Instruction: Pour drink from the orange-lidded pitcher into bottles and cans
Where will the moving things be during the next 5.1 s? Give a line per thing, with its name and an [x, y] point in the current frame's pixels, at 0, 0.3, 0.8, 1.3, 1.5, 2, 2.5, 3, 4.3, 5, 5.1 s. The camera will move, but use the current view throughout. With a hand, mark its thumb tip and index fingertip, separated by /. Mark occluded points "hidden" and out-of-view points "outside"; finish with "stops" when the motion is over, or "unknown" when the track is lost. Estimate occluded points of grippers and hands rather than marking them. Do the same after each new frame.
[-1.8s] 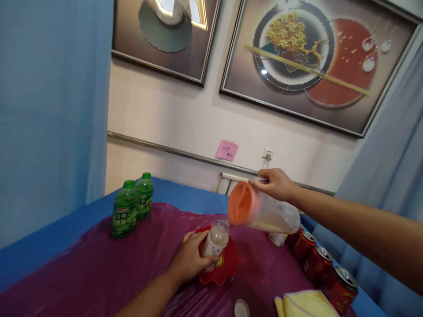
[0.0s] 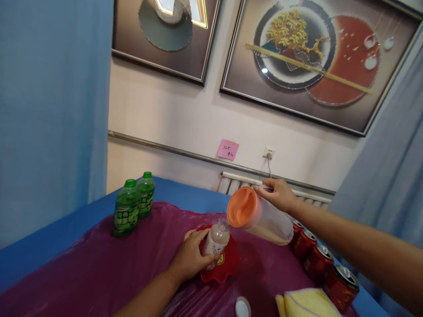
clear pitcher with orange lid: [261, 217] [260, 223] [262, 234] stops
clear bottle with floral white label: [215, 244] [216, 241] [216, 239] [214, 234] [213, 234] [211, 233] [212, 238] [218, 242] stops
white bottle cap: [243, 307] [243, 307] [243, 307] [243, 307] [243, 307] [252, 273] [239, 220] [234, 225] [239, 229] [237, 225] [235, 225]
left hand: [215, 258]/[214, 230] [215, 254]/[213, 229] [216, 250]/[215, 229] [216, 242]/[212, 224] [215, 242]/[210, 225] [215, 241]/[210, 227] [214, 248]/[211, 225] [220, 257]/[220, 232] [221, 263]/[221, 233] [217, 259]/[217, 230] [217, 259]/[218, 231]
right hand: [254, 188]/[270, 194] [275, 193]/[282, 207] [286, 216]/[288, 230] [303, 246]/[304, 239] [254, 310]/[250, 283] [253, 279]/[245, 269] [237, 223]/[244, 225] [232, 233]/[234, 223] [231, 236]/[236, 225] [236, 235]/[235, 215] [234, 235]/[234, 218]

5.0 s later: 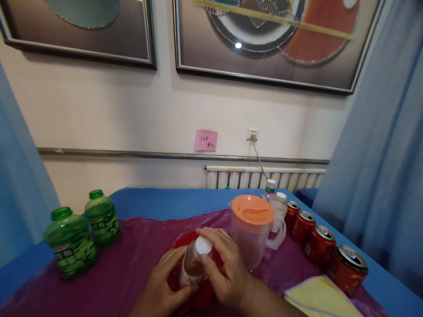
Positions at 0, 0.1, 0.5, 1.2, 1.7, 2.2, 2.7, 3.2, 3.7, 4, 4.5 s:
clear bottle with floral white label: [194, 265] [194, 265] [194, 266] [193, 265] [196, 266] [193, 265] [192, 263] [192, 264] [204, 290] [314, 258] [290, 229]
white bottle cap: [204, 246] [203, 245] [203, 248] [202, 245] [205, 249] [203, 245] [203, 244] [203, 244] [232, 224] [328, 208] [294, 205]
left hand: [195, 285]/[193, 246] [196, 285]/[194, 247] [197, 287]/[196, 248] [197, 284]/[194, 250] [198, 287]/[196, 250] [197, 285]/[195, 248] [196, 285]/[194, 249] [197, 285]/[195, 247] [174, 255]/[181, 239] [183, 254]/[184, 239] [180, 252]/[180, 241]
right hand: [204, 260]/[198, 234] [201, 260]/[199, 236] [202, 262]/[198, 237] [206, 255]/[194, 238] [189, 279]/[207, 235] [201, 262]/[211, 225] [205, 261]/[208, 229] [199, 263]/[207, 228] [221, 237]/[226, 224] [314, 211]/[313, 205] [288, 205]/[295, 205]

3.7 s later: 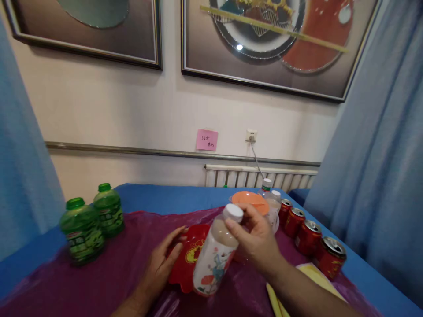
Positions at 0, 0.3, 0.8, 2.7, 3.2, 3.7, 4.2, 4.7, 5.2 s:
clear pitcher with orange lid: [254, 206] [254, 206] [254, 206] [254, 206] [254, 206] [254, 206] [254, 206] [245, 219] [241, 204]
clear bottle with floral white label: [216, 252] [298, 236] [281, 222] stops
white bottle cap: [233, 212] [312, 201] [286, 201] [284, 206] stops
green plastic bottle: [81, 232] [81, 232] [81, 232] [75, 236] [168, 204] [191, 221] [195, 229] [197, 231] [199, 230]
left hand: [179, 243]/[184, 229] [187, 242]/[187, 230] [183, 241]/[182, 232] [95, 238]/[78, 245] [179, 215]/[167, 208] [195, 231]/[187, 221] [197, 240]/[190, 225] [197, 244]/[191, 228] [198, 247]/[192, 230]
right hand: [225, 222]/[228, 213] [302, 203]/[302, 199] [281, 202]/[287, 202] unknown

